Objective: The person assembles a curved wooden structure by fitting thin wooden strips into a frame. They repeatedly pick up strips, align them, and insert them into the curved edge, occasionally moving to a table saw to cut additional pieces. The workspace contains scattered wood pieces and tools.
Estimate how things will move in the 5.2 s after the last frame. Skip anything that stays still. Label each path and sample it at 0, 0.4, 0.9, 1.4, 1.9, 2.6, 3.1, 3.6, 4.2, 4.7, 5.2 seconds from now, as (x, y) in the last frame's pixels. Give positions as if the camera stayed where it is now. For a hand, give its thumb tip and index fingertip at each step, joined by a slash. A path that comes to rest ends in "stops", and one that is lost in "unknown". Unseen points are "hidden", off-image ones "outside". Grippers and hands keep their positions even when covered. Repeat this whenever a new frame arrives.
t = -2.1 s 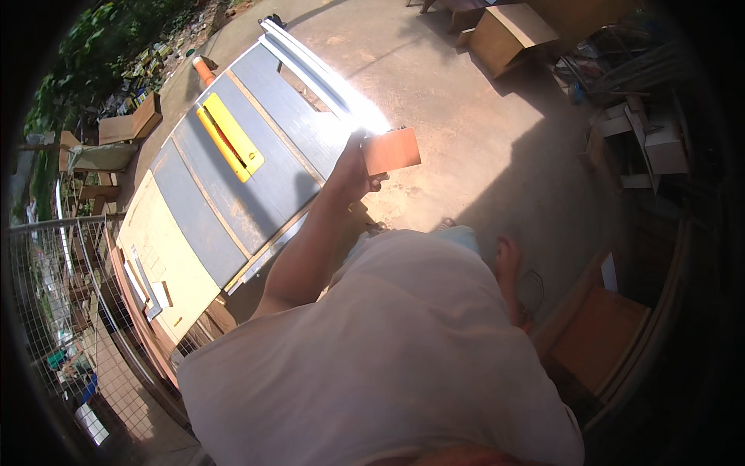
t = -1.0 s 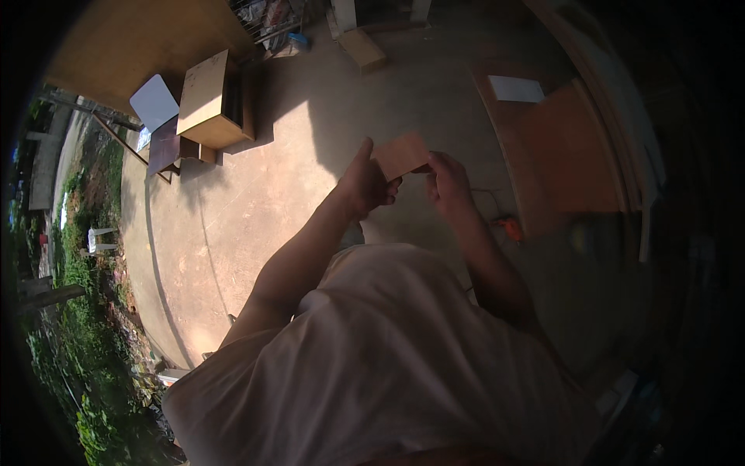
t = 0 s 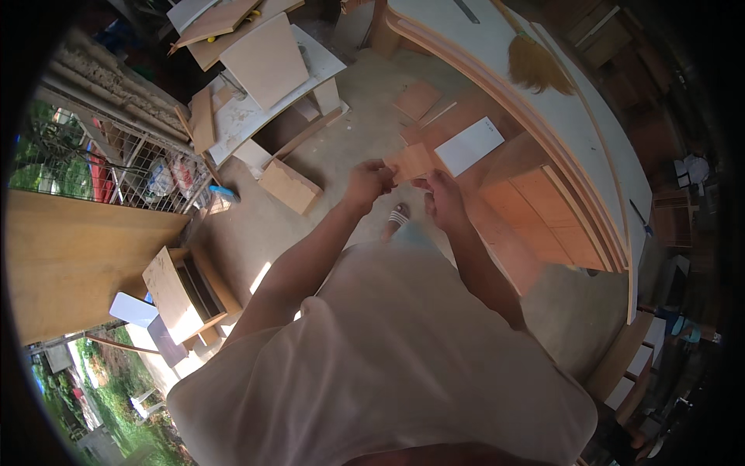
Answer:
small rectangular plywood piece: (411, 163) (376, 54) (395, 29) (407, 29) (413, 27) (414, 22) (415, 22) (411, 25) stops
left hand: (396, 166)/(394, 167) (367, 58)/(366, 61) (392, 31)/(388, 34) (408, 32)/(404, 25) (414, 34)/(408, 24) (412, 29)/(413, 22) (413, 28)/(414, 23) (408, 31)/(406, 20) stops
right hand: (433, 171)/(426, 172) (469, 105)/(463, 109) (469, 98)/(466, 104) (451, 66)/(450, 70) (454, 66)/(453, 69) (442, 70)/(443, 74) (442, 72)/(443, 76) (440, 75)/(441, 79) (446, 95)/(447, 97) (452, 122)/(454, 124) (450, 120)/(452, 121)

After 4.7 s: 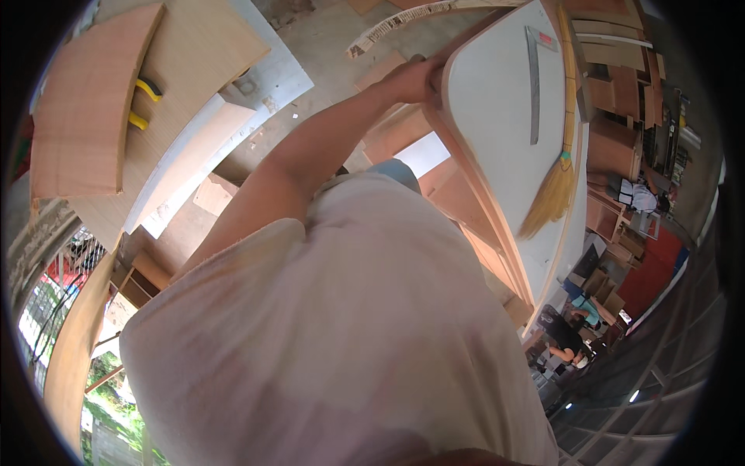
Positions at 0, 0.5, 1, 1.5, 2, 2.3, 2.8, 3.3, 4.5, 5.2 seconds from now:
left hand: (438, 104)/(446, 62) (434, 104)/(440, 64) (437, 99)/(436, 59) (442, 106)/(426, 70) (441, 105)/(424, 73) (442, 106)/(423, 76) (439, 106)/(420, 75) (438, 104)/(420, 74) (425, 95)/(422, 65) (425, 92)/(425, 66)
right hand: (436, 224)/(437, 220) (437, 230)/(437, 225) (439, 229)/(439, 223) (443, 221)/(443, 214) (436, 162)/(446, 131) (434, 152)/(445, 119) (449, 170)/(461, 144) (448, 189)/(459, 169) (442, 201)/(452, 186) (444, 201)/(453, 186)

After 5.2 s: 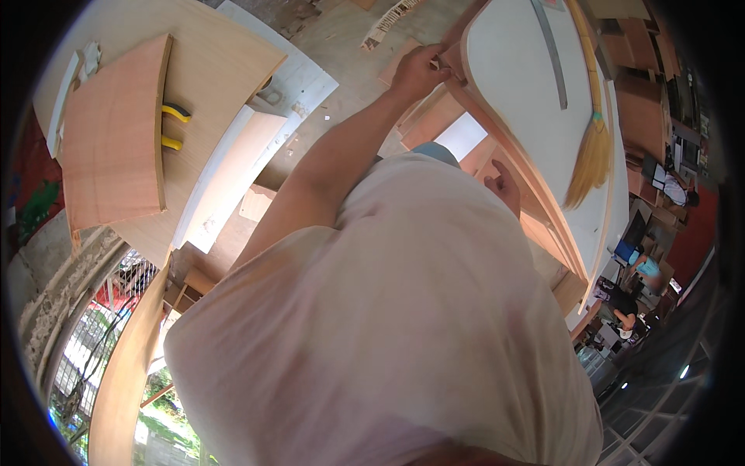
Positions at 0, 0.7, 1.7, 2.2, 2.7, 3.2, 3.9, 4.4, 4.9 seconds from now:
left hand: (449, 73)/(443, 48) (446, 68)/(438, 49) (446, 54)/(441, 49) (446, 54)/(441, 49) (446, 57)/(443, 51) (447, 56)/(446, 51) stops

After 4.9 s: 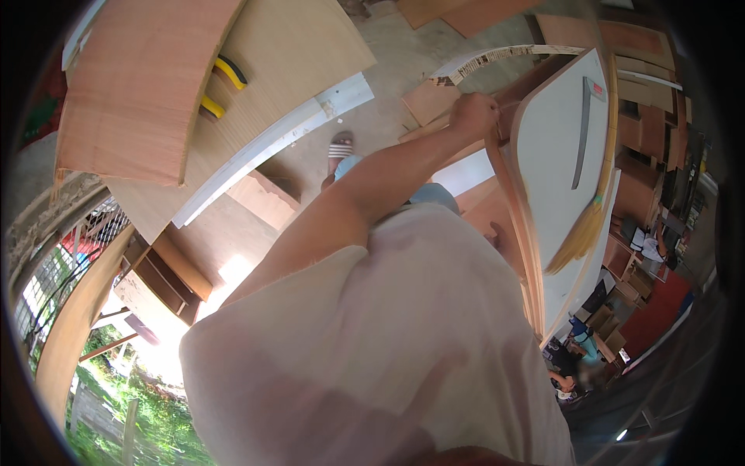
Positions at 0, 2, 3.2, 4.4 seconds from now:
left hand: (497, 114)/(496, 113) (492, 105)/(485, 96) (495, 116)/(496, 101) (499, 124)/(498, 113)
right hand: (486, 237)/(491, 224) (494, 162)/(524, 134) (494, 166)/(526, 139) (491, 173)/(526, 147)

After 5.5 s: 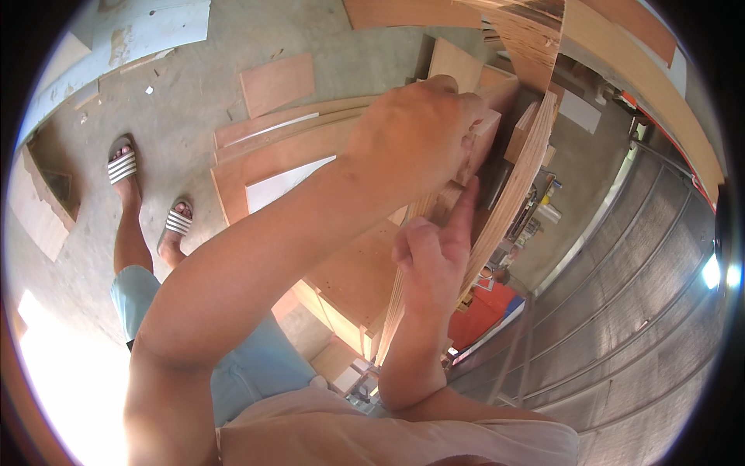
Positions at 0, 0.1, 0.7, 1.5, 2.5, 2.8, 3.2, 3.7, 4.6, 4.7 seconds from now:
small rectangular plywood piece: (481, 142) (481, 146) (475, 143) (458, 141) (477, 149) (476, 151) (476, 151) (478, 150) (448, 140) (443, 138)
left hand: (454, 142)/(458, 128) (455, 142)/(458, 127) (440, 137)/(445, 119) (435, 124)/(437, 115) (452, 129)/(450, 122) (455, 123)/(452, 100) (464, 111)/(444, 102) (462, 123)/(456, 117) (431, 117)/(428, 107) (427, 116)/(426, 107)
right hand: (414, 226)/(465, 189) (414, 226)/(462, 188) (399, 225)/(446, 184) (381, 235)/(406, 190) (396, 240)/(448, 192) (410, 242)/(463, 189) (411, 242)/(464, 189) (404, 243)/(463, 188) (380, 235)/(422, 181) (376, 231)/(417, 181)

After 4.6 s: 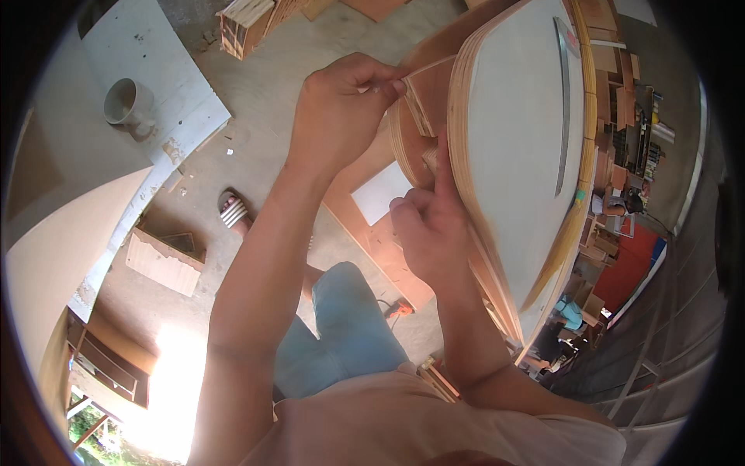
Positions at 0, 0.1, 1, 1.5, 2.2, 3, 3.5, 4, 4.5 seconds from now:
small rectangular plywood piece: (431, 96) (424, 97) (430, 99) (440, 100) (419, 103) (391, 94) (371, 68) (470, 338) (388, 434)
left hand: (395, 87)/(394, 78) (392, 88)/(392, 79) (391, 105)/(397, 93) (394, 102)/(403, 90) (389, 90)/(397, 82) (387, 60)/(374, 60) (332, 57)/(326, 61) (469, 325)/(474, 316) (404, 430)/(399, 433)
right hand: (405, 208)/(438, 143) (401, 206)/(433, 145) (397, 212)/(403, 227) (411, 221)/(434, 164) (397, 201)/(402, 205) (381, 158)/(398, 125) (359, 283)/(371, 241) (374, 386)/(377, 376) (379, 456)/(379, 452)

